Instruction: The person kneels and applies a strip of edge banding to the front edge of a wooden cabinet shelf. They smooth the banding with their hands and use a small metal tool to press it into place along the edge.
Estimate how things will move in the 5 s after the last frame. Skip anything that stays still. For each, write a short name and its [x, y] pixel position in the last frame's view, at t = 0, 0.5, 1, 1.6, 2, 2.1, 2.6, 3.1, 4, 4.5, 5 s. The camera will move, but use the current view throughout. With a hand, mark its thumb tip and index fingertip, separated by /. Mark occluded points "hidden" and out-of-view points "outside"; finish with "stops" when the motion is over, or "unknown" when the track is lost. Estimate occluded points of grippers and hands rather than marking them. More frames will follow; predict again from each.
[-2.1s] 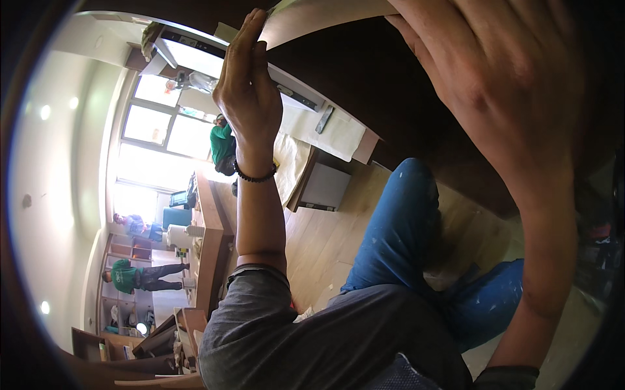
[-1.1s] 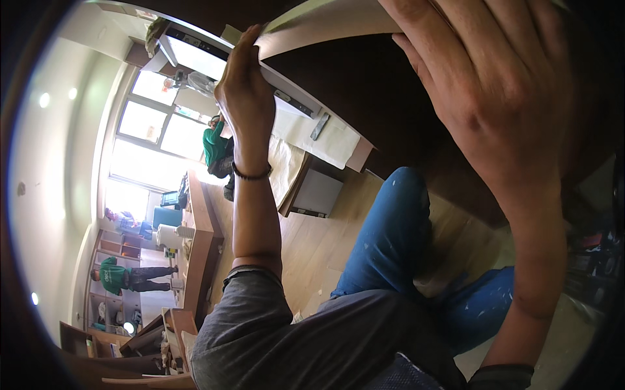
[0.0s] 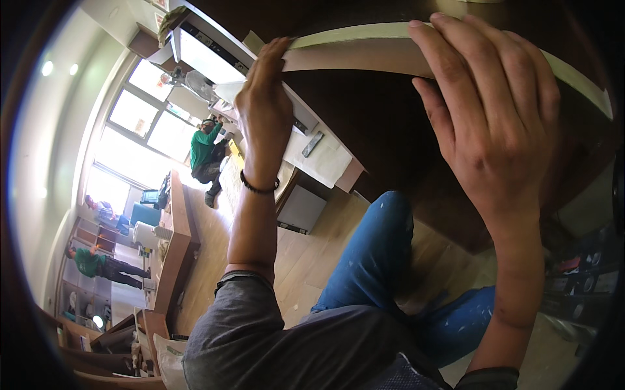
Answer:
small flat grey square tool: [291, 41] [282, 46] [305, 38] [284, 46] [314, 39] [322, 37] [366, 32] [344, 32] [366, 34] [355, 29] [355, 30]
left hand: [280, 72]/[300, 36] [276, 74]/[293, 42] [280, 72]/[301, 34] [278, 74]/[298, 36] [308, 71]/[330, 34] [289, 67]/[310, 28] [297, 65]/[323, 33] [304, 72]/[334, 34] [299, 69]/[324, 32] [301, 68]/[328, 30] [290, 77]/[315, 35]
right hand: [433, 71]/[423, 24] [425, 72]/[421, 26] [435, 72]/[431, 26] [435, 70]/[432, 24] [441, 72]/[440, 24] [439, 72]/[438, 25] [446, 73]/[442, 24] [442, 73]/[441, 23] [441, 74]/[441, 25] [445, 73]/[445, 23] [443, 69]/[445, 21]

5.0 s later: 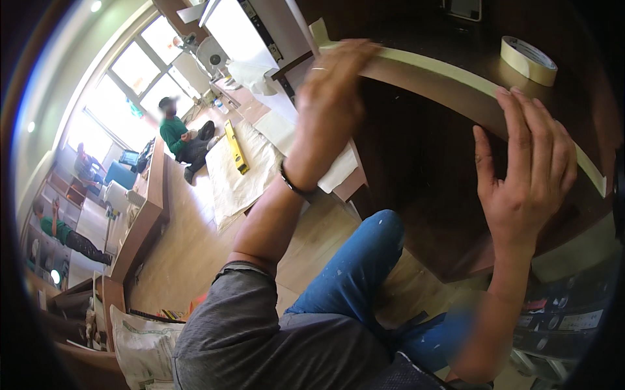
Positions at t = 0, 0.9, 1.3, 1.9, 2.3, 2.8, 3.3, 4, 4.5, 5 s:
small flat grey square tool: [425, 61] [425, 63] [436, 216] [455, 259] [455, 261] [453, 262] [452, 262] [452, 264] [451, 267] [450, 262]
left hand: [344, 80]/[387, 50] [354, 89]/[395, 55] [413, 225]/[435, 208] [439, 263]/[458, 257] [436, 260]/[452, 258] [442, 262]/[457, 258] [440, 262]/[454, 259] [439, 264]/[452, 261] [442, 266]/[454, 264] [439, 261]/[451, 259]
right hand: [491, 124]/[508, 90] [489, 124]/[506, 92] [474, 128]/[498, 90] [362, 84]/[359, 51] [341, 83]/[336, 49] [373, 89]/[373, 55] [371, 83]/[373, 54] [382, 84]/[386, 56] [413, 97]/[422, 69] [375, 86]/[376, 59]

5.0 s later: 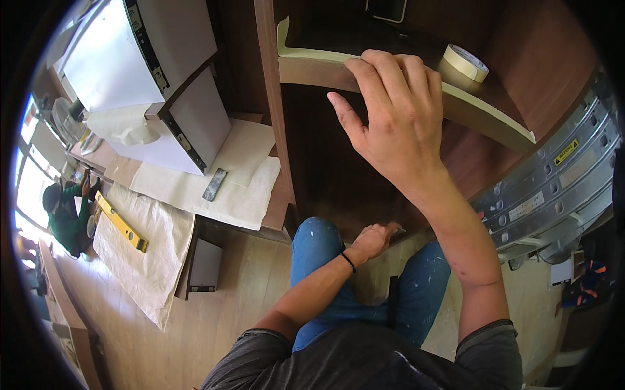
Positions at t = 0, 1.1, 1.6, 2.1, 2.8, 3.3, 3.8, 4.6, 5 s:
small flat grey square tool: [398, 229] [329, 177] [344, 181] [336, 50] [323, 50] [303, 48] [318, 51] [318, 55] [324, 54]
left hand: [389, 234]/[397, 227] [318, 173]/[326, 161] [329, 205]/[359, 171] [305, 67]/[334, 37] [304, 69]/[329, 40] [290, 69]/[309, 40] [304, 72]/[320, 45] [307, 71]/[325, 41] [311, 75]/[328, 44]
right hand: [340, 98]/[354, 70] [357, 164]/[366, 144] [358, 170]/[347, 170] [403, 117]/[377, 107] [410, 118]/[387, 125] [407, 117]/[375, 112] [407, 116]/[381, 122] [412, 118]/[385, 130] [413, 118]/[388, 127]

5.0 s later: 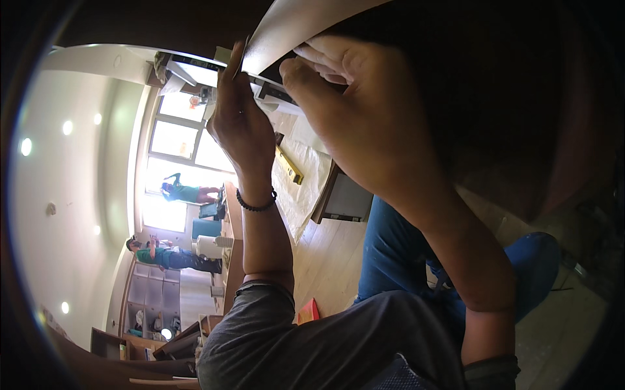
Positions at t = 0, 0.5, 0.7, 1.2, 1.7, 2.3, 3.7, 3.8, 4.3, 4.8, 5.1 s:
small flat grey square tool: [242, 55] [246, 49] [252, 41] [253, 41] [250, 48] [255, 42] [241, 59] [256, 40] [250, 46] [245, 52] [367, 103]
left hand: [242, 76]/[240, 45] [242, 72]/[242, 41] [244, 70]/[245, 36] [245, 70]/[247, 39] [241, 77]/[243, 46] [247, 77]/[247, 42] [241, 83]/[244, 53] [246, 75]/[248, 40] [245, 75]/[248, 40] [246, 71]/[246, 35] [247, 122]/[239, 87]
right hand: [280, 72]/[299, 83] [285, 73]/[304, 91] [285, 71]/[302, 89] [287, 67]/[306, 87] [287, 69]/[305, 93] [288, 70]/[305, 88] [282, 74]/[299, 87] [285, 67]/[300, 81] [279, 71]/[297, 77] [286, 72]/[296, 71] [292, 84]/[300, 52]

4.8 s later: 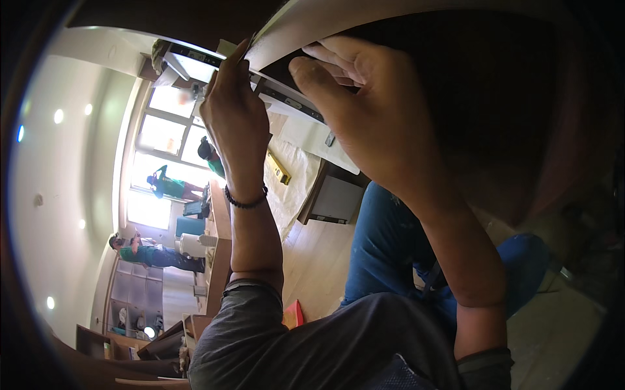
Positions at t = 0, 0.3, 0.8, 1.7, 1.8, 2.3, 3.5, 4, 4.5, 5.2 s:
small flat grey square tool: [249, 46] [364, 104] [469, 190] [476, 197] [477, 198] [477, 205] [481, 196] [453, 188] [335, 123] [275, 45]
left hand: [248, 65]/[251, 30] [245, 116]/[240, 80] [453, 202]/[464, 184] [460, 209]/[468, 200] [461, 208]/[468, 201] [467, 207]/[469, 204] [473, 199]/[475, 197] [446, 181]/[453, 184] [316, 120]/[340, 111] [267, 63]/[262, 27]
right hand: [293, 67]/[300, 68] [296, 80]/[304, 50] [313, 61]/[272, 14] [282, 73]/[257, 51] [288, 70]/[261, 47] [292, 66]/[268, 42] [294, 46]/[275, 37] [301, 47]/[274, 41] [287, 44]/[279, 36] [293, 8]/outside

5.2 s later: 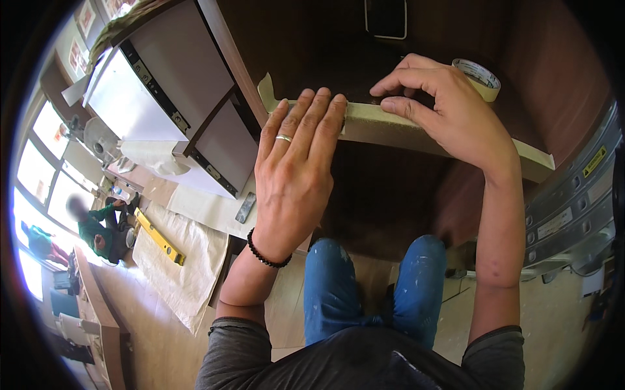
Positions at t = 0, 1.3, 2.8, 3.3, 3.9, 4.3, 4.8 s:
small flat grey square tool: [341, 123] hidden hidden [335, 120] [337, 121] [389, 129] hidden
left hand: [307, 134]/[337, 96] [361, 128]/[353, 103] [317, 143]/[315, 109] [316, 138]/[327, 100] [322, 134]/[342, 97] [350, 138]/[375, 102] [361, 141]/[392, 101]

